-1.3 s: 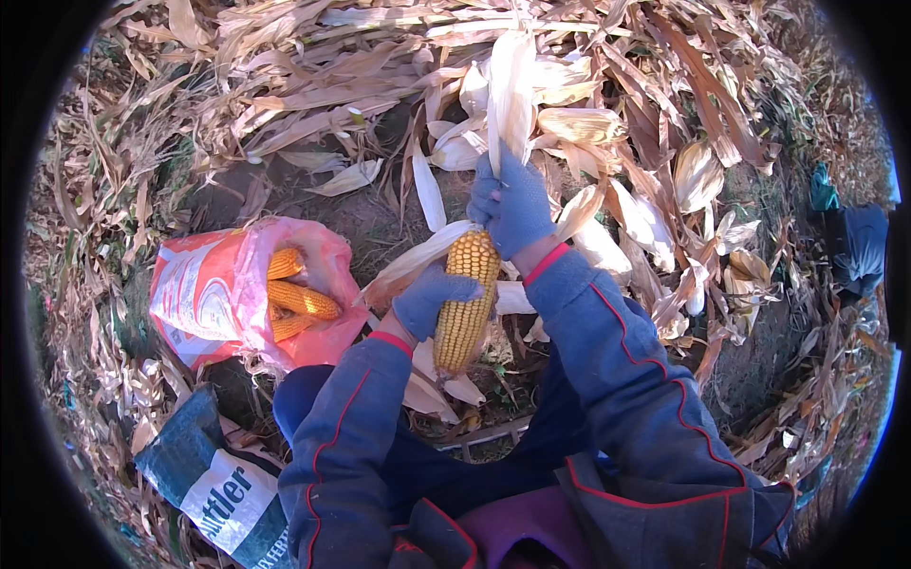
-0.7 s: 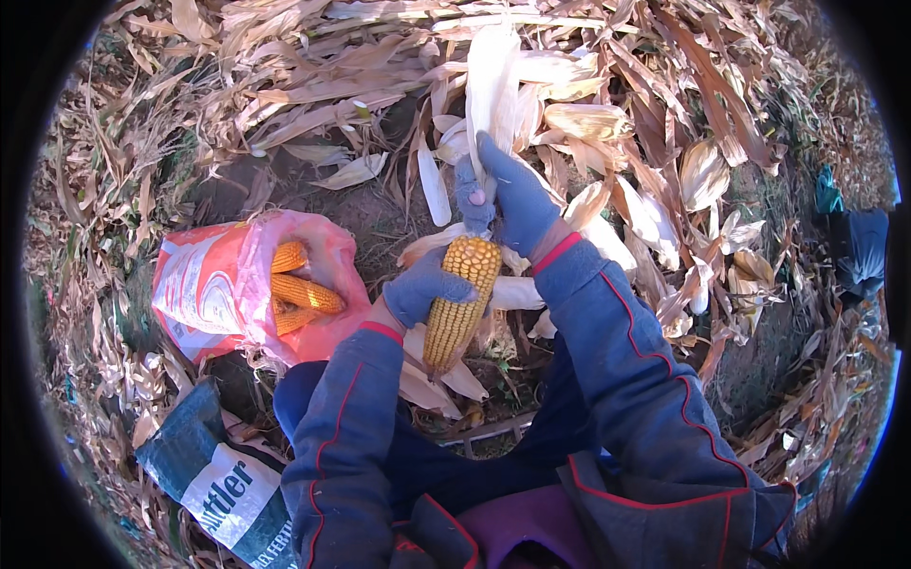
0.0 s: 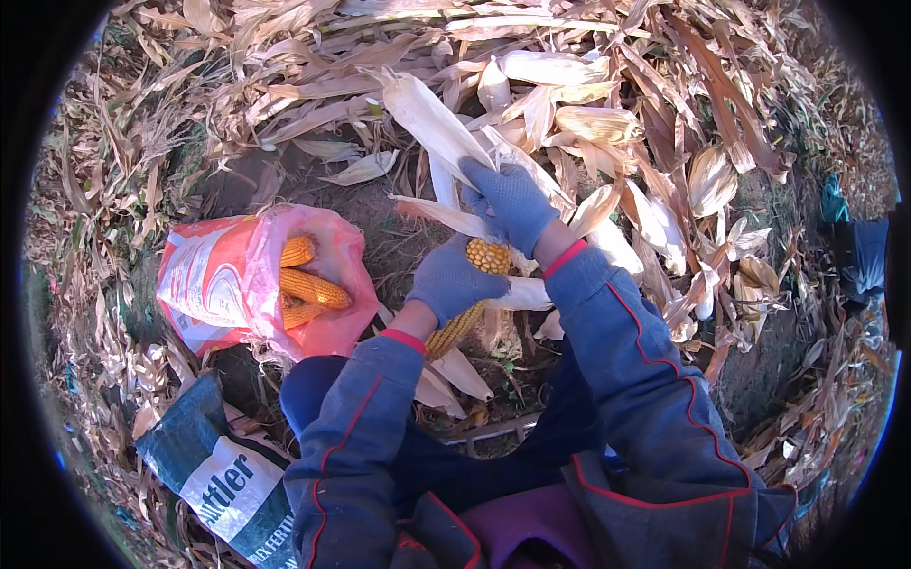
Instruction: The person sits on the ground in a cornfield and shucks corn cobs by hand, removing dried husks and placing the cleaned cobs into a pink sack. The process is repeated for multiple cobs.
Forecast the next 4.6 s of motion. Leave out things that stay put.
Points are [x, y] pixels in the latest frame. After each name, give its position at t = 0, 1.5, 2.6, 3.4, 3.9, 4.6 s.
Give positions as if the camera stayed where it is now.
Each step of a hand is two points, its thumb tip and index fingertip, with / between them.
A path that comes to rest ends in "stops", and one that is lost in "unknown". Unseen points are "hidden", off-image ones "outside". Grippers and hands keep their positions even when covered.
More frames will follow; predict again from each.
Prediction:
yellow corn cob: [464, 294] [481, 267] [489, 285] [456, 301] [418, 240] hidden
left hand: [501, 284]/[475, 247] [495, 292]/[469, 246] [514, 270]/[508, 243] [476, 265]/[460, 262] [393, 210]/[399, 209] [467, 249]/[464, 236]
right hand: [466, 164]/[461, 192] [484, 182]/[479, 188] [524, 140]/[522, 161] [516, 155]/[544, 129] [448, 279]/[450, 252] [480, 267]/[495, 254]

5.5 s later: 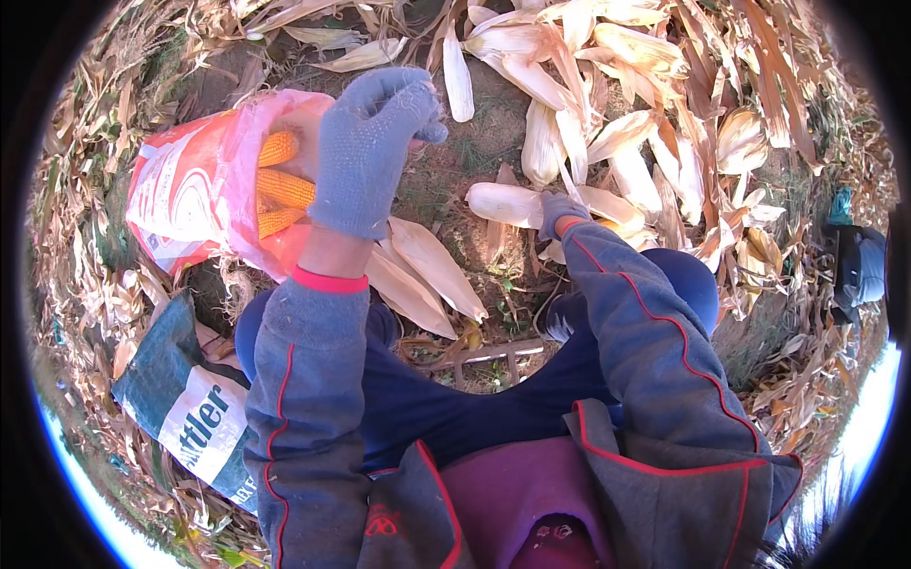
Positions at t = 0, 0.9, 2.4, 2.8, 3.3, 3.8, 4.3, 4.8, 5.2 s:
ear of corn with pale husk: [514, 206] [492, 196] [508, 84] [507, 90] [504, 93] [498, 81] [462, 74] [387, 75] [381, 82]
left hand: [425, 91]/[428, 83] [453, 103]/[450, 99] [510, 153]/[462, 121] [517, 160]/[470, 123] [513, 160]/[460, 121] [500, 135]/[452, 100] [475, 76]/[464, 72] [353, 58]/[352, 61] [403, 71]/[365, 62]
right hand: [542, 238]/[547, 201] [510, 224]/[524, 204] [557, 29]/[538, 40] [542, 26]/[530, 43] [547, 36]/[534, 49] [554, 39]/[545, 43] [534, 31]/[522, 31] [629, 44]/[620, 43] [599, 30]/[601, 33]

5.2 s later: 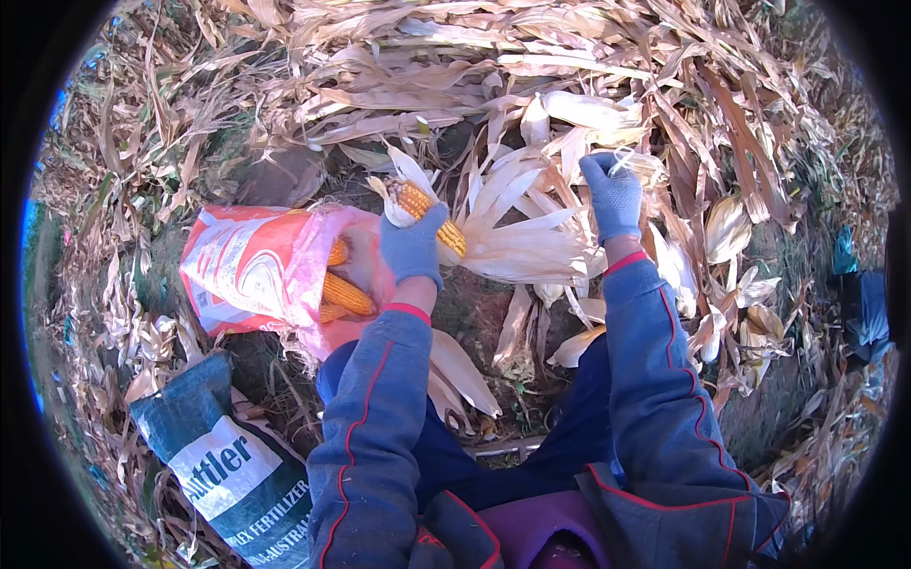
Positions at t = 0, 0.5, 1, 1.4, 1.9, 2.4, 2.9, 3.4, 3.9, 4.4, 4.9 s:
ear of corn with pale husk: [426, 215] [472, 217] [490, 228] [499, 234] [493, 243] [559, 194] [589, 187] [512, 215] [478, 255] [507, 281] [515, 280]
left hand: [441, 207]/[413, 196] [470, 206]/[454, 198] [461, 205]/[465, 208] [467, 202]/[468, 197] [457, 203]/[462, 209] [397, 203]/[409, 215] [413, 193]/[422, 207] [477, 206]/[514, 219] [476, 225]/[485, 216] [523, 258]/[526, 230] [532, 264]/[539, 241]
right hand: [580, 167]/[584, 168] [476, 248]/[482, 213] [480, 251]/[481, 229] [493, 264]/[486, 247] [490, 267]/[484, 245] [572, 174]/[567, 166] [579, 176]/[596, 166] [489, 229]/[520, 198] [498, 285]/[494, 236] [542, 196]/[540, 199] [572, 176]/[559, 189]

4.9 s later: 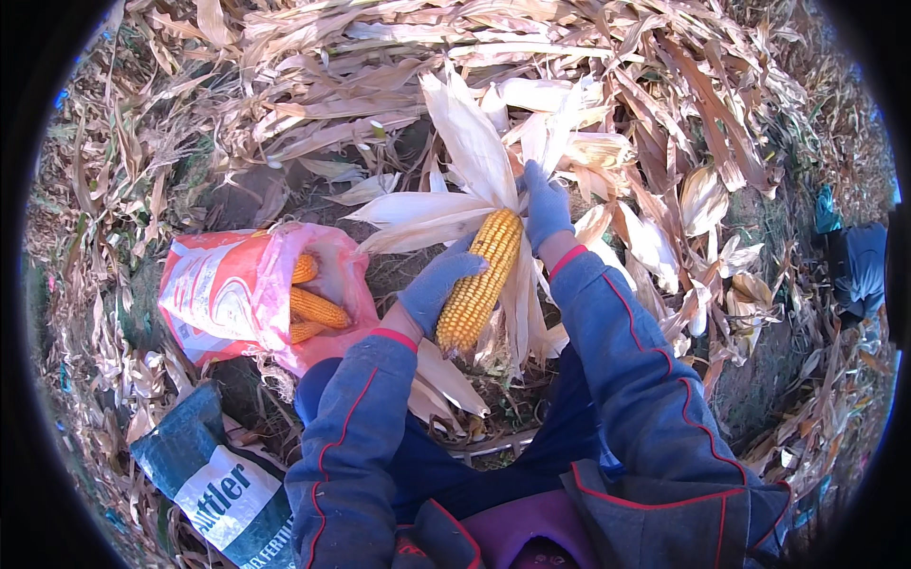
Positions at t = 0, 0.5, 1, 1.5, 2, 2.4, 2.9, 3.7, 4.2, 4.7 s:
ear of corn with pale husk: [478, 280] [477, 280] [475, 287] [462, 279] [461, 275] [466, 294] [466, 297] [462, 295] [475, 292] [467, 286]
left hand: [490, 264]/[498, 236] [491, 251]/[504, 255] [497, 274]/[487, 251] [479, 262]/[464, 240] [476, 247]/[487, 251] [489, 285]/[475, 265] [494, 296]/[478, 258] [481, 288]/[470, 258] [474, 286]/[466, 263] [476, 248]/[484, 252]
right hand: [527, 165]/[515, 180] [557, 145]/[548, 177] [524, 157]/[524, 191] [494, 230]/[508, 224] [514, 172]/[510, 182] [518, 181]/[519, 197] [506, 196]/[505, 188] [499, 182]/[493, 189] [537, 154]/[527, 167] [549, 153]/[557, 152]

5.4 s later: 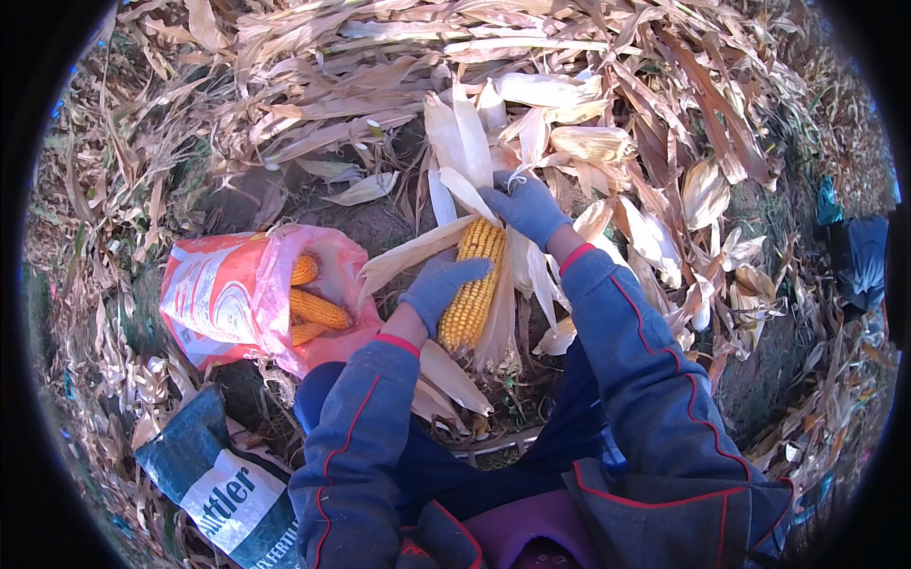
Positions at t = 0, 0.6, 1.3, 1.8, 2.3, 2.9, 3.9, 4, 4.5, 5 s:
ear of corn with pale husk: [471, 284] [478, 285] [487, 299] [487, 297] [442, 259] [457, 259] [483, 286] [489, 286] [512, 292] [478, 311]
left hand: [486, 261]/[485, 252] [490, 287]/[477, 258] [503, 296]/[494, 255] [482, 276]/[500, 274] [440, 235]/[447, 234] [465, 237]/[469, 239] [503, 284]/[498, 259] [510, 293]/[502, 259] [530, 292]/[531, 276] [511, 310]/[503, 277]
right hand: [479, 199]/[483, 192] [509, 165]/[504, 176] [527, 153]/[521, 164] [551, 134]/[539, 145] [513, 203]/[525, 161] [473, 206]/[471, 174] [514, 164]/[498, 175] [535, 159]/[515, 172] [562, 147]/[561, 164] [513, 193]/[523, 199]

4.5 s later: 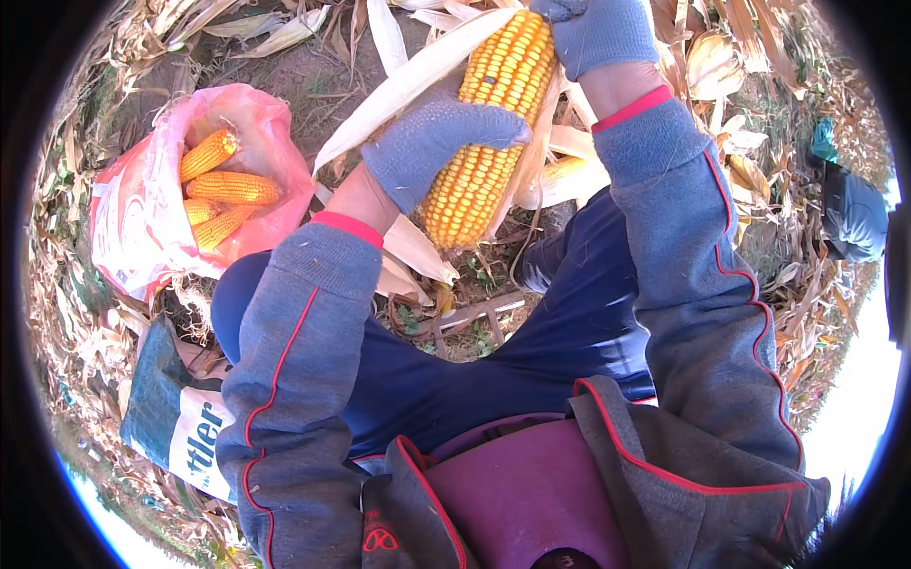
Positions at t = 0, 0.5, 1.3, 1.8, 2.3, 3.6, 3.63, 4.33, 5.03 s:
ear of corn with pale husk: [488, 128] [436, 156] [437, 138] [463, 150] [448, 153] [447, 83] [448, 82] [449, 78] [449, 130]
left hand: [520, 128]/[517, 106] [485, 154]/[472, 108] [467, 156]/[446, 89] [501, 140]/[495, 128] [490, 128]/[483, 109] [444, 130]/[407, 59] [441, 129]/[405, 60] [449, 120]/[412, 78] [478, 138]/[479, 112]
right hand: outside outside/[502, 10] [463, 7]/[458, 27] outside [461, 69]/[444, 23] [512, 4]/outside [508, 3]/outside [449, 17]/[440, 2] [452, 30]/[446, 22]

